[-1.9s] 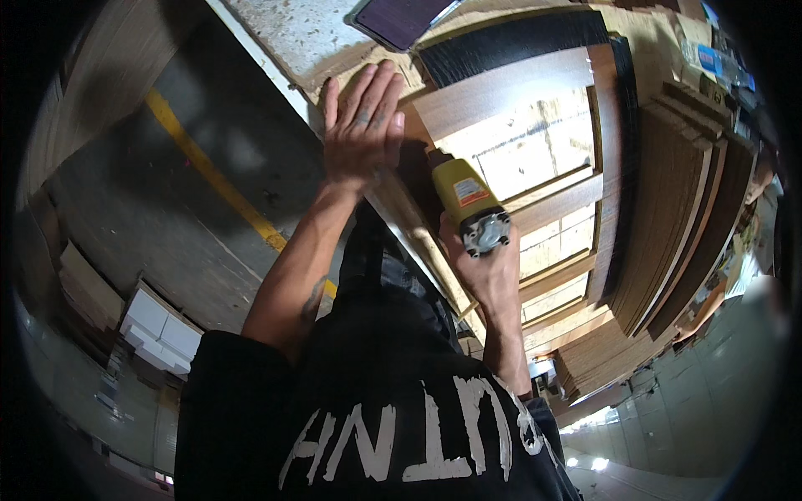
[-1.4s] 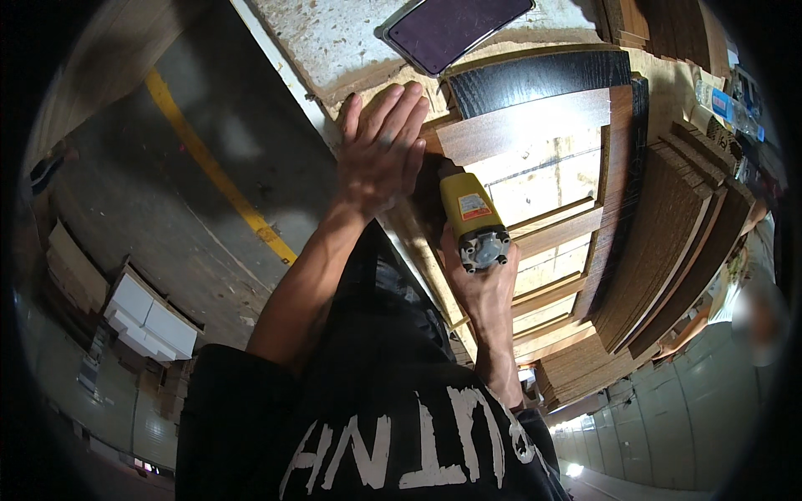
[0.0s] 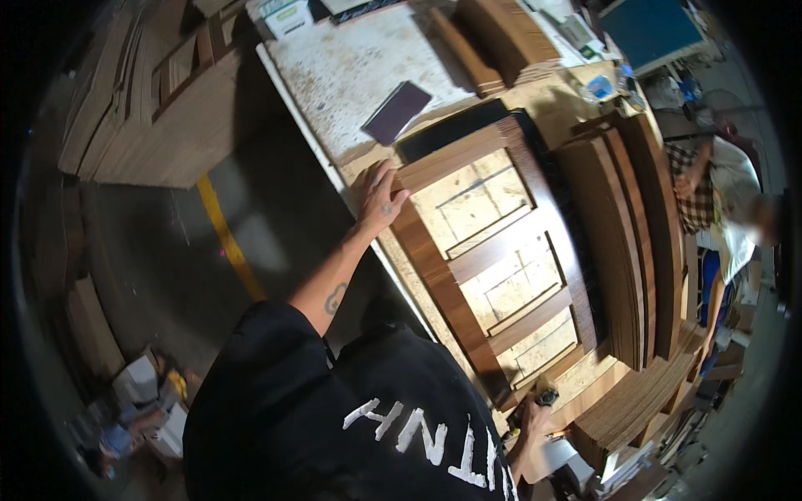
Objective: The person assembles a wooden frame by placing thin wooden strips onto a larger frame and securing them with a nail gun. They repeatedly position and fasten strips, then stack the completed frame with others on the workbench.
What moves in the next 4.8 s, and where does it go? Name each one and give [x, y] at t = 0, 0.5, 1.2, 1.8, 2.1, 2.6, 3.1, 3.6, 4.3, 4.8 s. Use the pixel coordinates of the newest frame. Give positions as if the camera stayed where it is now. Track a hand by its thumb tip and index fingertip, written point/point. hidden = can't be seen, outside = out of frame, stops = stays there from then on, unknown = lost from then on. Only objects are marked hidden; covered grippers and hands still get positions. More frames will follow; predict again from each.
yellow pneumatic nail gun: [539, 398] [564, 418] stops
brown wooden frame with three openings: [511, 281] [511, 281] [525, 284] [516, 364] [518, 441] [508, 484] [537, 499] [617, 480] [669, 429] [669, 421]
left hand: [403, 190]/[394, 169] [417, 175]/[393, 152] [467, 192]/[454, 163] [511, 361]/[518, 342] [519, 398]/[523, 386] [519, 437]/[518, 432] [560, 464]/[559, 455] [622, 463]/[626, 454] [681, 386]/[677, 390] [629, 435]/[634, 412]
right hand: [530, 393]/[538, 392] [549, 396]/[559, 397] [556, 369]/[575, 384] [551, 440]/[541, 437] outside/[501, 493] outside outside outside [606, 485]/[610, 478] [592, 485]/[587, 485]

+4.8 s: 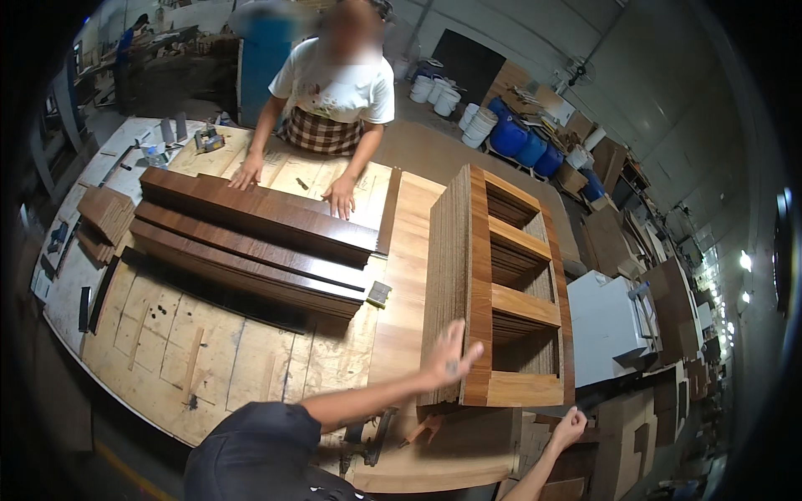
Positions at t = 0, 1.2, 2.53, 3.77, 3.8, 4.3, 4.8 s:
left hand: [482, 347]/[461, 322] [470, 394]/[449, 360] [465, 391]/[443, 352] [435, 387]/[434, 355] [433, 387]/[432, 355] [429, 386]/[433, 359] [429, 382]/[432, 359]
right hand: [574, 405]/[573, 410] [566, 388]/[566, 377] [559, 383]/[554, 376] [553, 388]/[558, 378] stops

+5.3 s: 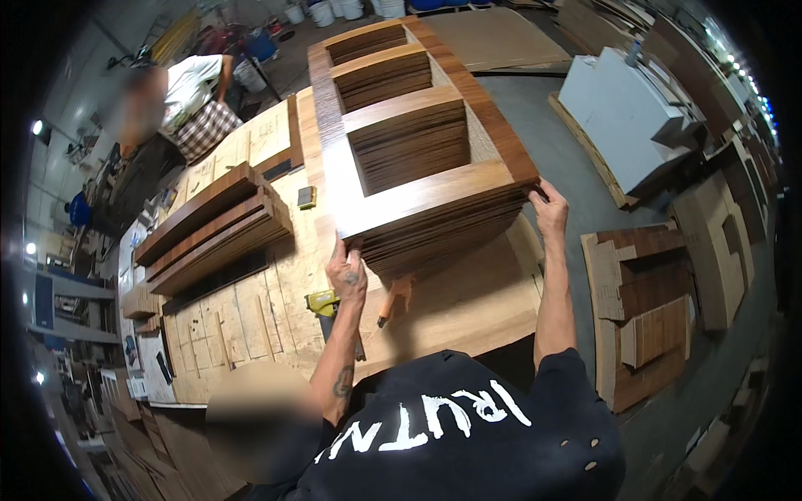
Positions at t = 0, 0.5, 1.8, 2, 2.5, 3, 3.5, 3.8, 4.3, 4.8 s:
left hand: [354, 246]/[339, 225] [354, 241]/[343, 226] [359, 255]/[352, 238] [358, 255]/[346, 235] [372, 257]/[348, 227] [380, 252]/[351, 222] [380, 256]/[353, 220] [378, 256]/[350, 224] [377, 260]/[352, 224] [381, 258]/[361, 227]
right hand: [532, 192]/[536, 175] [530, 192]/[531, 175] [532, 194]/[531, 180] [533, 194]/[531, 179] [545, 200]/[542, 193] [546, 194]/[542, 182] [544, 197]/[548, 192] [547, 199]/[553, 198] stops

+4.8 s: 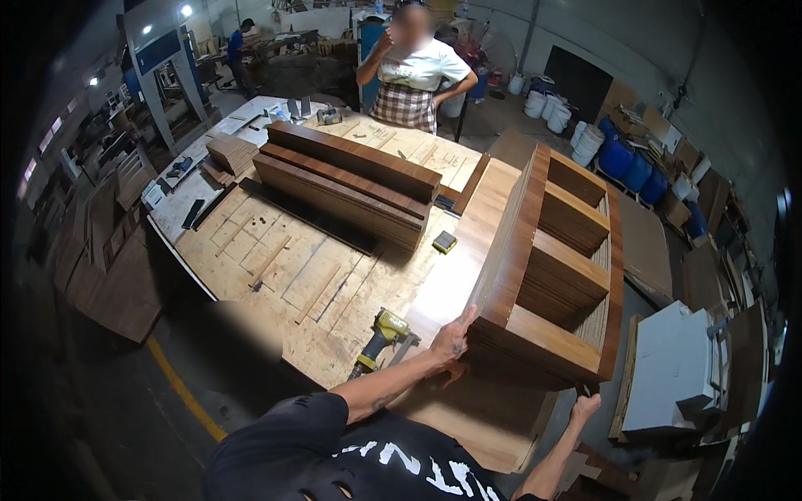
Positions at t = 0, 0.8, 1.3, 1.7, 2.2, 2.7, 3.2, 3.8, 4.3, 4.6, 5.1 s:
left hand: [458, 336]/[469, 304] [463, 332]/[471, 299] [351, 372]/[349, 375] [190, 383]/[196, 393] [208, 392]/[212, 400] [204, 305]/[205, 312] [206, 257]/[209, 258] [224, 214]/[225, 203] [227, 218]/[229, 207] stops
right hand: [583, 394]/[586, 391] [582, 390]/[587, 384] [442, 408]/[446, 404] [281, 361]/[285, 352] [239, 331]/[246, 327] [216, 324]/[224, 333] [232, 271]/[247, 275] [279, 300]/[299, 306] [289, 296]/[305, 304] stops

